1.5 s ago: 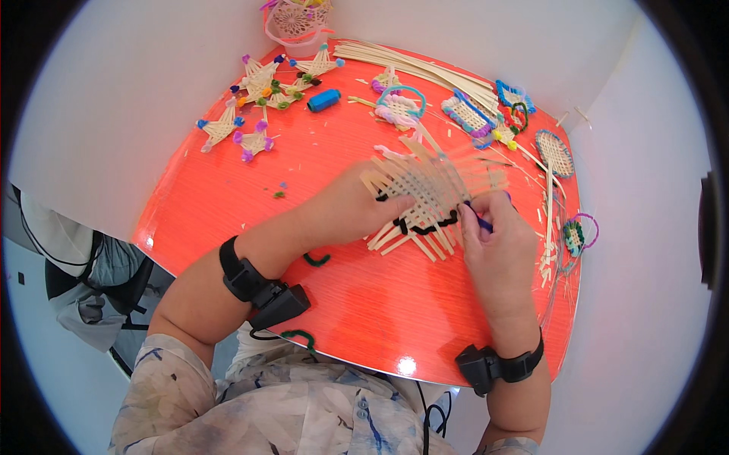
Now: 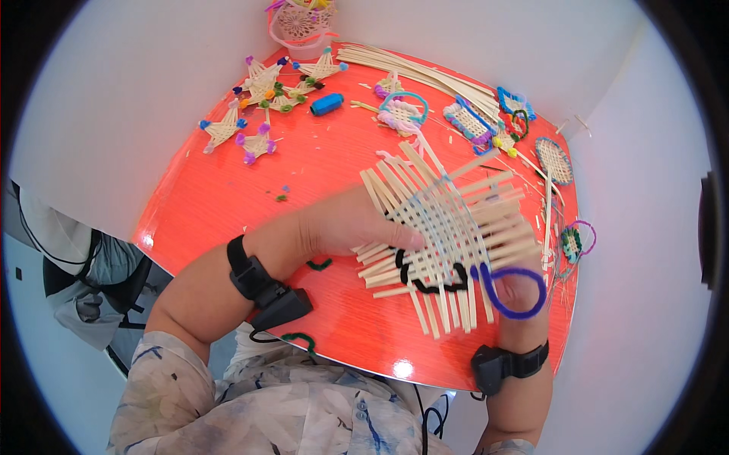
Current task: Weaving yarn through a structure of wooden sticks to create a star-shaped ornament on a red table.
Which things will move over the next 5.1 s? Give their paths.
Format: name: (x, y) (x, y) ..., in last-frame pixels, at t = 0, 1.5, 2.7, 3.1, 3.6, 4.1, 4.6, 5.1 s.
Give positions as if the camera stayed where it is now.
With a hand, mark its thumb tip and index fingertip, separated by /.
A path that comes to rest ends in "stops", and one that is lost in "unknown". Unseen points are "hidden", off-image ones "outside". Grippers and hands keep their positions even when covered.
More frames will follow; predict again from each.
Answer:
woven wooden stick lattice: (442, 235) (429, 202) (416, 253) (411, 242) (409, 243) (392, 259) (388, 260) (384, 252)
dark blue pipe cleaner: (515, 291) (516, 179) (538, 243) (548, 259) (552, 263) (542, 267) (534, 270) (474, 299)
left hand: (424, 243)/(443, 208) (411, 211)/(421, 182) (445, 232)/(463, 146) (453, 228)/(469, 170) (467, 232)/(479, 221) (428, 247)/(437, 232) (425, 260)/(433, 243) (415, 251)/(427, 235)
right hand: (491, 209)/(486, 201) (515, 209)/(524, 162) (465, 257)/(451, 239) (462, 257)/(448, 241) (462, 251)/(451, 236) (446, 256)/(440, 253) (444, 249)/(432, 241) (437, 259)/(424, 241)

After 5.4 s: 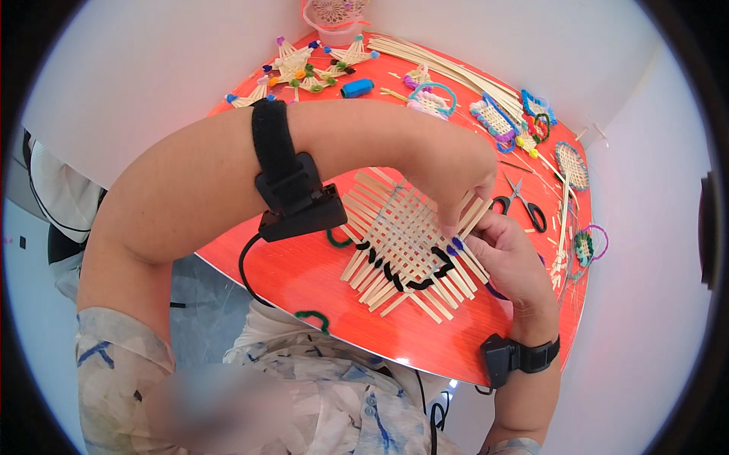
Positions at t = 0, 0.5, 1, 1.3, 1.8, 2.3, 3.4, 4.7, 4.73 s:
woven wooden stick lattice: (409, 237) (399, 235) (404, 231) (418, 221) (416, 225) (416, 222) (394, 214) (397, 284) (398, 285)
dark blue pipe cleaner: (493, 291) (482, 292) (483, 290) (485, 285) (486, 289) (485, 288) (500, 202) (508, 229) (508, 229)
left hand: (442, 233)/(451, 217) (439, 227)/(437, 205) (430, 225)/(444, 195) (431, 199)/(445, 104) (418, 200)/(406, 182) (426, 197)/(416, 184) (406, 186)/(402, 179) (421, 266)/(420, 252) (422, 265)/(420, 252)
right hand: (455, 236)/(442, 225) (451, 223)/(450, 225) (457, 218)/(449, 221) (466, 212)/(454, 206) (466, 214)/(451, 208) (468, 211)/(454, 204) (556, 214)/(557, 203) (580, 166)/(570, 155) (582, 163)/(571, 151)

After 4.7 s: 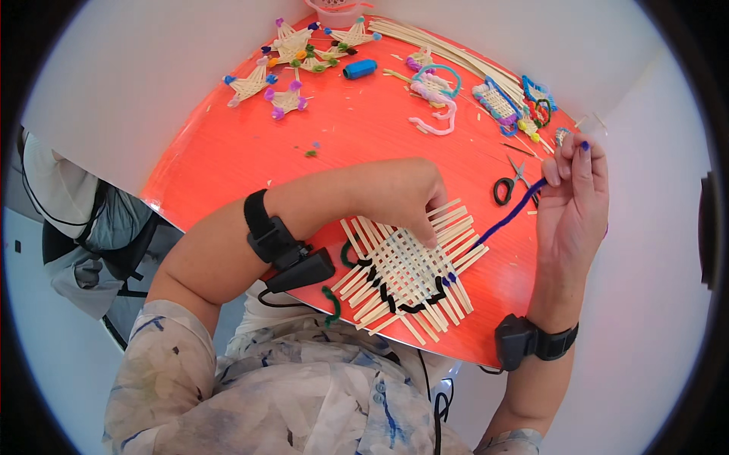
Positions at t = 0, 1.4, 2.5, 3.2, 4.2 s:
woven wooden stick lattice: (406, 266) (427, 205) (424, 208) (425, 210) (424, 218)
dark blue pipe cleaner: (517, 210) (496, 152) (496, 163) (494, 162) (469, 206)
left hand: (430, 246)/(427, 233) (438, 178)/(423, 170) (436, 180)/(420, 171) (437, 182)/(421, 174) (440, 188)/(429, 177)
right hand: (589, 149)/(578, 136) (480, 199)/(482, 190) (470, 202)/(473, 196) (480, 202)/(485, 192) (455, 213)/(465, 182)

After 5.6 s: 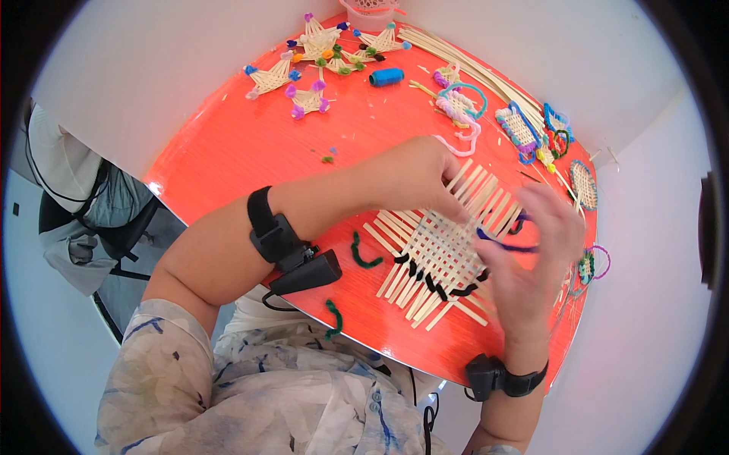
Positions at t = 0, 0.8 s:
left hand: (456, 216)/(451, 208) (469, 224)/(472, 218)
right hand: (506, 222)/(518, 209) (501, 238)/(489, 213)

